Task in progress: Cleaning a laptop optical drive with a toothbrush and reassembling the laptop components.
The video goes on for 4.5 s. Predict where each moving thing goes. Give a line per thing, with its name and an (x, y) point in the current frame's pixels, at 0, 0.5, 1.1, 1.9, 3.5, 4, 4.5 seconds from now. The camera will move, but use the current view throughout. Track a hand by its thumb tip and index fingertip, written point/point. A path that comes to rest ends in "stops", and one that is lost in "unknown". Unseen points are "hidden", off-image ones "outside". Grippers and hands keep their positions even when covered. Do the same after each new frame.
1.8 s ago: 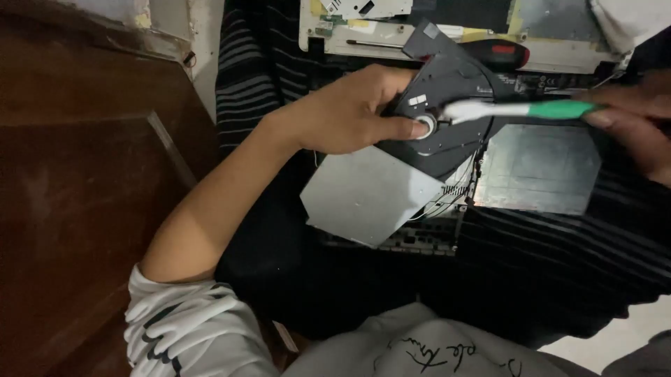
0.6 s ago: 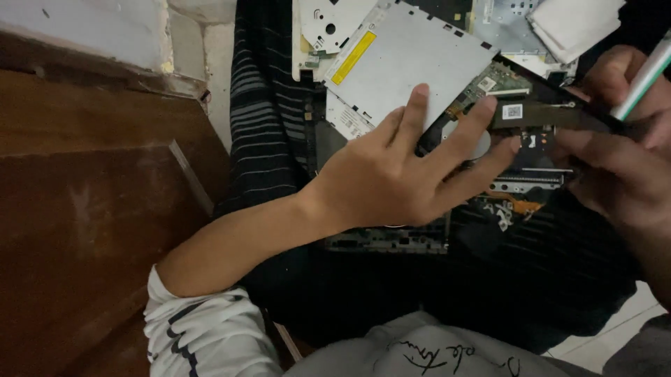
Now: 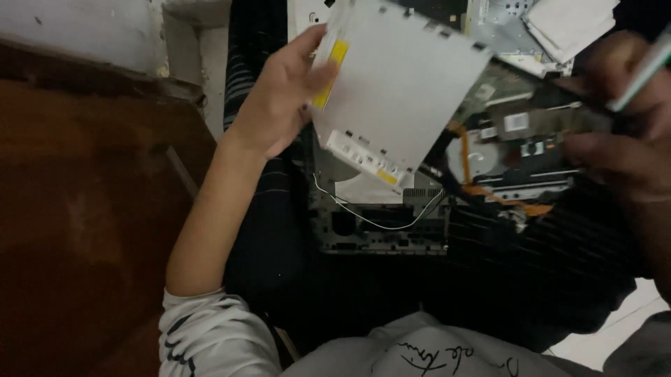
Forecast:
laptop optical drive with silver casing and black tray: (446, 113) (425, 102) (427, 94) (431, 91) (405, 109) (400, 119) (394, 117)
green and white toothbrush: (646, 68) (623, 47) (622, 45) (613, 48) hidden hidden hidden
left hand: (328, 65)/(344, 28) (342, 73)/(337, 29) (343, 73)/(333, 30) (348, 84)/(338, 32) (324, 83)/(319, 80) (277, 86)/(265, 83) (288, 87)/(276, 73)
right hand: (567, 142)/(613, 95) (536, 112)/(594, 82) (508, 95)/(591, 77) (493, 92)/(588, 70) (598, 119)/(553, 204) unknown

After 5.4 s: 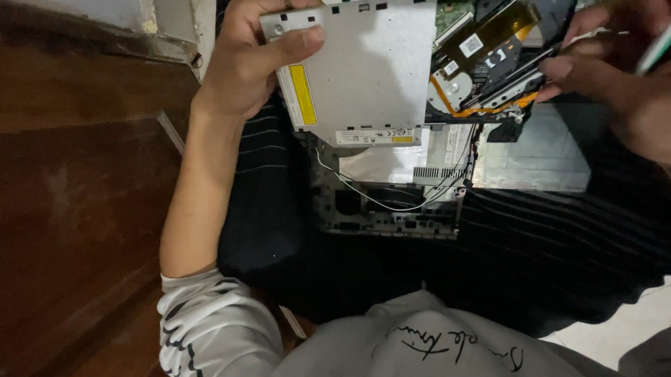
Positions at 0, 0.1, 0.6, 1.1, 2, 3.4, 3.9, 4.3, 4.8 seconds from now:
laptop optical drive with silver casing and black tray: (411, 68) (411, 67) (422, 58) (427, 58) (423, 63) (458, 60) (461, 62) (458, 61) (454, 62)
green and white toothbrush: (656, 50) (655, 46) hidden hidden (663, 45) outside (648, 0) (659, 8) outside
left hand: (315, 37)/(322, 26) (316, 37)/(324, 27) (308, 34)/(312, 16) (307, 34)/(314, 17) (326, 38)/(328, 23) (369, 45)/(370, 34) (378, 51)/(375, 35) (373, 51)/(373, 33) (364, 51)/(366, 37)
right hand: (549, 60)/(568, 37) (544, 60)/(562, 38) (599, 31)/(608, 17) (594, 28)/(601, 24) (558, 52)/(574, 30) (514, 16)/(592, 16) (508, 19)/outside (546, 9)/outside (525, 18)/outside

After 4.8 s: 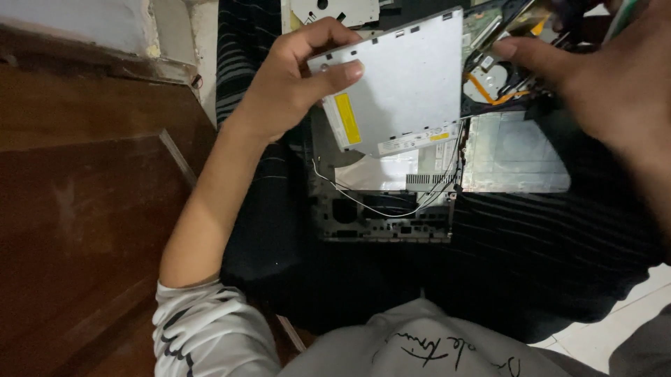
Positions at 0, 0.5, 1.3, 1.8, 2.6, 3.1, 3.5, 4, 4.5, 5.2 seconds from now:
laptop optical drive with silver casing and black tray: (440, 75) (414, 126) (408, 137) (410, 137) (438, 74) (454, 73) (455, 72) (455, 70) (449, 68) (442, 62)
green and white toothbrush: (623, 16) (576, 31) (530, 46) (566, 44) hidden hidden hidden hidden outside (649, 2)
left hand: (356, 68)/(357, 56) (336, 100)/(330, 96) (336, 102)/(306, 131) (321, 115)/(311, 114) (282, 53)/(280, 45) (278, 32)/(278, 22) (281, 23)/(279, 7) (299, 33)/(299, 11) (322, 32)/(318, 14) (384, 39)/(381, 23)
right hand: (503, 35)/(581, 7) (527, 111)/(561, 86) (512, 120)/(532, 100) (523, 122)/(564, 91) unknown

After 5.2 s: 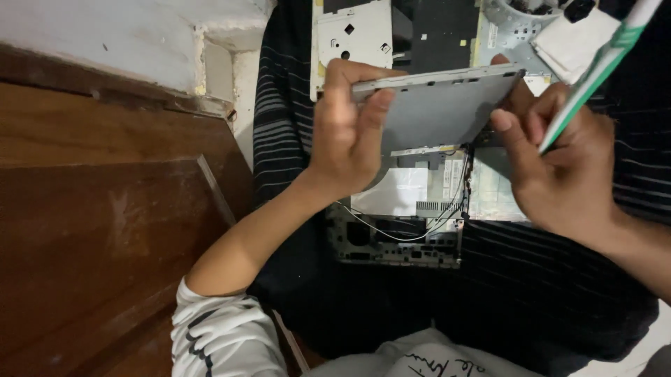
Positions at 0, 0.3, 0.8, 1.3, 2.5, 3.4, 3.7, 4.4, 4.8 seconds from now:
laptop optical drive with silver casing and black tray: (435, 110) (429, 108) (418, 102) (418, 93) (389, 111) (375, 137) (372, 139) (376, 141) (378, 144)
green and white toothbrush: (600, 68) (584, 68) (636, 68) (660, 81) (500, 43) (477, 91) (468, 106) (491, 77) (416, 52)
left hand: (386, 93)/(385, 80) (370, 86)/(369, 67) (329, 82)/(326, 66) (284, 66)/(285, 57) outside (321, 58)/(325, 67) (322, 60)/(326, 69) (325, 61)/(332, 66) (316, 64)/(327, 75)
right hand: (498, 114)/(538, 147) (497, 115)/(543, 137) (528, 86)/(582, 111) (569, 67)/(581, 80) (479, 148)/(525, 133) (502, 113)/(501, 95) (498, 127)/(486, 104) (515, 103)/(514, 98) (445, 92)/(445, 68)

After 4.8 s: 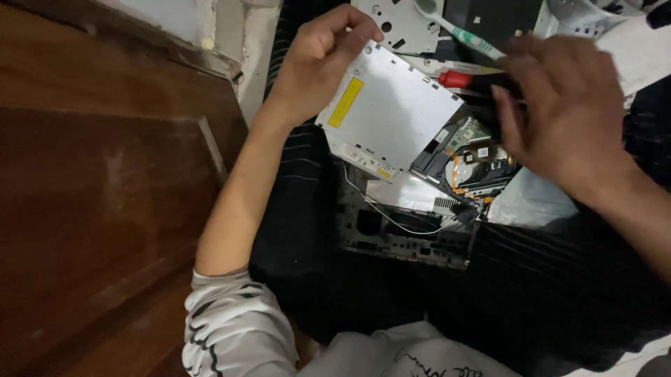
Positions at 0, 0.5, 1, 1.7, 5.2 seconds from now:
laptop optical drive with silver casing and black tray: (419, 134) (406, 143) (400, 143) (395, 182) (420, 157)
green and white toothbrush: (467, 37) (493, 38) stops
left hand: (367, 33)/(375, 48) (360, 70)/(357, 62) (342, 71)/(339, 57) (298, 151)/(290, 140) unknown
right hand: (496, 87)/(504, 59) (488, 102)/(490, 62) (516, 86)/(519, 58) (650, 34)/(642, 52) unknown

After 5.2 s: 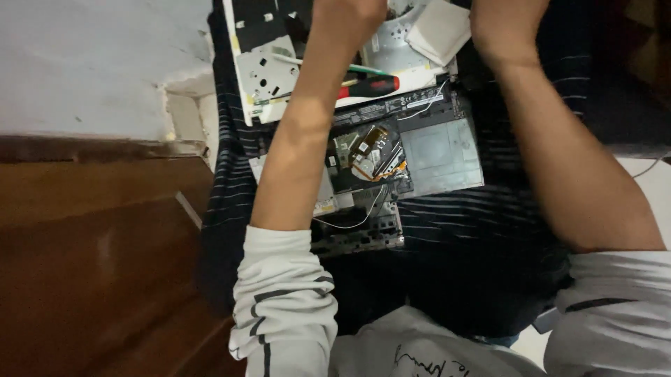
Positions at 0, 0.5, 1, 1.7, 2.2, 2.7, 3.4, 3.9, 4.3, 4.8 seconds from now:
laptop optical drive with silver casing and black tray: (333, 165) (333, 165) (333, 165) (335, 161) (340, 161) (322, 162) (338, 156) (363, 118) (361, 147) (357, 139)
small black bottle with white label: hidden hidden (467, 23) (396, 116) (432, 105) (431, 98) (428, 87) (467, 108) (510, 132) (515, 151)

